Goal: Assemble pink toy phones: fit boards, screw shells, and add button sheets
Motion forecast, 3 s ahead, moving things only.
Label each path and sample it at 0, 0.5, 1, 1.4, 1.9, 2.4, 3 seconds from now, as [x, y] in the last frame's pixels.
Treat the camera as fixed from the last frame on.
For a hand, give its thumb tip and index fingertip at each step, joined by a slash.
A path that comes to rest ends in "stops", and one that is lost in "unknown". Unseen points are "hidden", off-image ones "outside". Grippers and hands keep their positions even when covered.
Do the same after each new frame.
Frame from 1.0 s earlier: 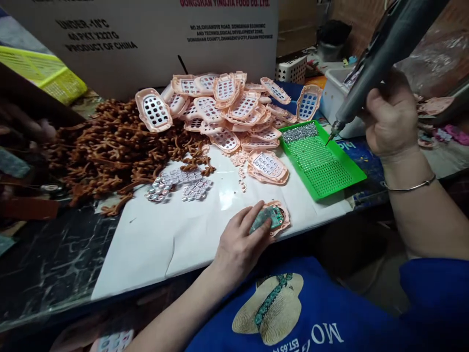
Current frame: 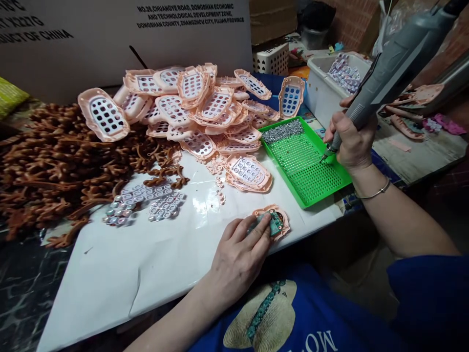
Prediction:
gray electric screwdriver: [385, 78] [382, 80] [345, 146] [331, 154] [330, 154] [333, 160] [392, 81]
left hand: [267, 240]/[272, 231] [270, 240]/[271, 236] [269, 241]/[268, 243] [270, 242]/[270, 241] [270, 242]/[271, 240] [271, 242]/[271, 240] [259, 243]/[270, 229]
right hand: [335, 110]/[336, 100] [333, 113]/[339, 90] [307, 154]/[292, 109] [271, 174]/[262, 130] [264, 186]/[259, 151] [259, 198]/[269, 169] [328, 118]/[344, 94]

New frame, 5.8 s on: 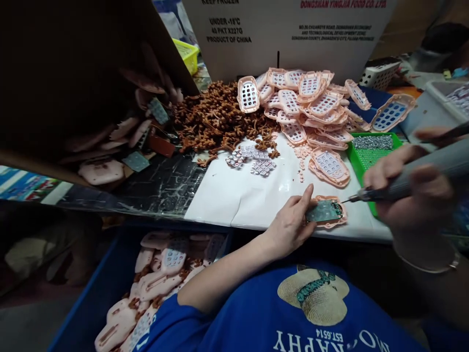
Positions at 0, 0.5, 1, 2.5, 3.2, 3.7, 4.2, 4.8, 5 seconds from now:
pink phone back shell: [325, 212] [299, 209] [299, 209] [314, 203] stops
green circuit board: [322, 211] [298, 208] [298, 208] [312, 202] stops
gray electric screwdriver: [425, 171] [435, 156] stops
brown toy antlers: hidden [263, 145] [288, 161] [330, 202] stops
left hand: [314, 223]/[315, 185] [262, 150]/[258, 142] [280, 149]/[280, 157] [315, 218]/[315, 201] [314, 218]/[314, 204] [313, 218]/[314, 205] [313, 218]/[314, 205] [315, 222]/[314, 207] [313, 223]/[312, 200]

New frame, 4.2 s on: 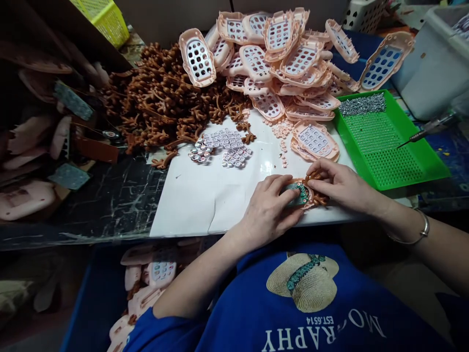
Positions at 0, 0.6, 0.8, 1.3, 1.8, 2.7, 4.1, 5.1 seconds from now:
pink phone back shell: [300, 195] [301, 195] [301, 196] [295, 165] [309, 137] [307, 139] [301, 183] [281, 193]
brown toy antlers: [317, 191] [318, 191] [316, 189] [276, 144] hidden hidden [269, 145] [258, 174]
pink front shell with buttons: [316, 142] [316, 142] [316, 142] [316, 142] [306, 149] [304, 152] [299, 197] [280, 204]
left hand: [302, 211]/[302, 195] [305, 214]/[302, 197] [303, 216]/[299, 190] [294, 170]/[293, 149] [290, 176]/[283, 156] [292, 177]/[283, 156] [273, 180]/[284, 172] [236, 177]/[273, 157]
right hand: [307, 183]/[310, 179] [302, 179]/[312, 185] [309, 173]/[307, 168] [294, 186]/[296, 149] [304, 148]/[309, 123] [301, 152]/[308, 125] [296, 168]/[282, 150] [284, 206]/[278, 172]

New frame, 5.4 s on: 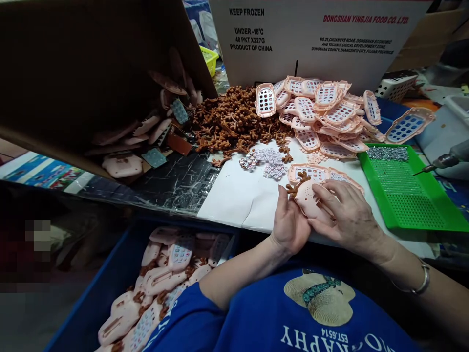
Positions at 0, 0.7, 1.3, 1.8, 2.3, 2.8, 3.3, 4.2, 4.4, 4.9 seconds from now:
pink phone back shell: [312, 200] [312, 200] [322, 206] [324, 208] [314, 195] [330, 212] [340, 199] [336, 211] [330, 210] [317, 194]
brown toy antlers: [297, 184] [297, 183] [310, 195] [314, 198] [297, 176] [341, 187] [374, 181] [375, 198] [362, 195] [346, 173]
pink front shell with buttons: [311, 208] [317, 212] [324, 216] [325, 217] [316, 208] [337, 222] [343, 208] [338, 217] [331, 215] [319, 202]
left hand: [283, 184]/[311, 174] [310, 194]/[317, 185] [317, 211]/[316, 194] [319, 213]/[317, 201] [312, 192]/[306, 178] [338, 221]/[335, 201] [328, 215]/[331, 198] [335, 228]/[332, 203] [323, 226]/[326, 206] [306, 188]/[325, 196]
right hand: [312, 215]/[314, 188] [310, 217]/[313, 189] [327, 199]/[322, 197] [329, 204]/[321, 198] [330, 211]/[327, 212] [342, 202]/[335, 191] [365, 196]/[362, 191] [351, 213]/[349, 202] [353, 211]/[368, 180] [369, 188]/[378, 161]

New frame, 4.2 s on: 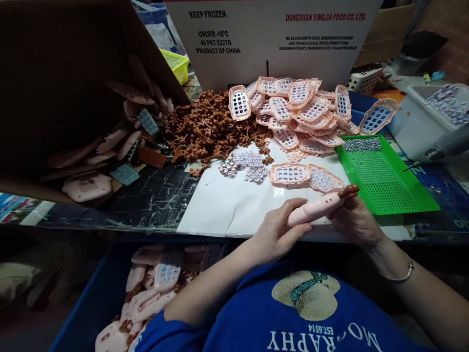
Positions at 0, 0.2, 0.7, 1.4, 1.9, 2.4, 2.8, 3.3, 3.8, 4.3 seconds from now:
pink phone back shell: [315, 208] [310, 208] [297, 194] [294, 243] [274, 217] [258, 214] [261, 219] [274, 215] [290, 215] [345, 215]
gray electric screwdriver: [447, 147] [447, 147] [447, 147] [447, 147] [447, 147] [447, 147] [447, 147] [447, 147] outside outside
brown toy antlers: [349, 192] [337, 190] [321, 169] [322, 210] [280, 182] [255, 181] [259, 184] [272, 183] [290, 181] [346, 183]
pink front shell with buttons: [317, 214] [311, 213] [299, 201] [295, 248] [275, 220] [259, 217] [262, 221] [275, 218] [290, 218] [345, 217]
pink perforated front shell: [289, 174] [289, 174] [289, 174] [289, 174] [289, 174] [288, 169] [294, 156] stops
left hand: [313, 227]/[310, 201] [303, 226]/[306, 205] [285, 189]/[305, 194] [300, 224]/[312, 226] [279, 206]/[284, 195] [260, 197]/[264, 192] [265, 201]/[264, 195] [278, 200]/[273, 191] [297, 197]/[293, 191] [357, 199]/[345, 192]
right hand: [329, 209]/[329, 197] [330, 207]/[341, 174] [339, 183]/[342, 156] [313, 253]/[301, 251] [308, 199]/[298, 191] [293, 173]/[285, 155] [291, 162]/[293, 149] [303, 176]/[300, 177] outside [434, 124]/[437, 117]

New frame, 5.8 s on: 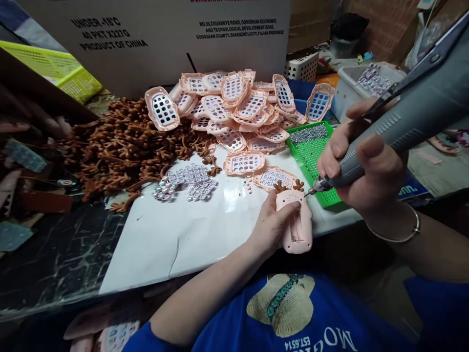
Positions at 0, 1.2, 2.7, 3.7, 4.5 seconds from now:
pink phone back shell: [295, 221] [296, 223] [299, 222] [299, 225] [308, 271]
gray electric screwdriver: [407, 115] [402, 114] [405, 72] [380, 126] [394, 85]
brown toy antlers: [289, 185] [291, 187] [297, 187] [290, 188] [329, 235]
pink front shell with buttons: [295, 224] [296, 226] [299, 225] [299, 228] [308, 275]
left hand: [302, 201]/[293, 191] [304, 202]/[296, 195] [304, 208]/[295, 195] [304, 208]/[300, 194] [311, 286]/[328, 252]
right hand: [360, 131]/[349, 113] [319, 174]/[316, 161] [339, 114]/[348, 105] [297, 178]/[303, 170] [334, 124]/[340, 117]

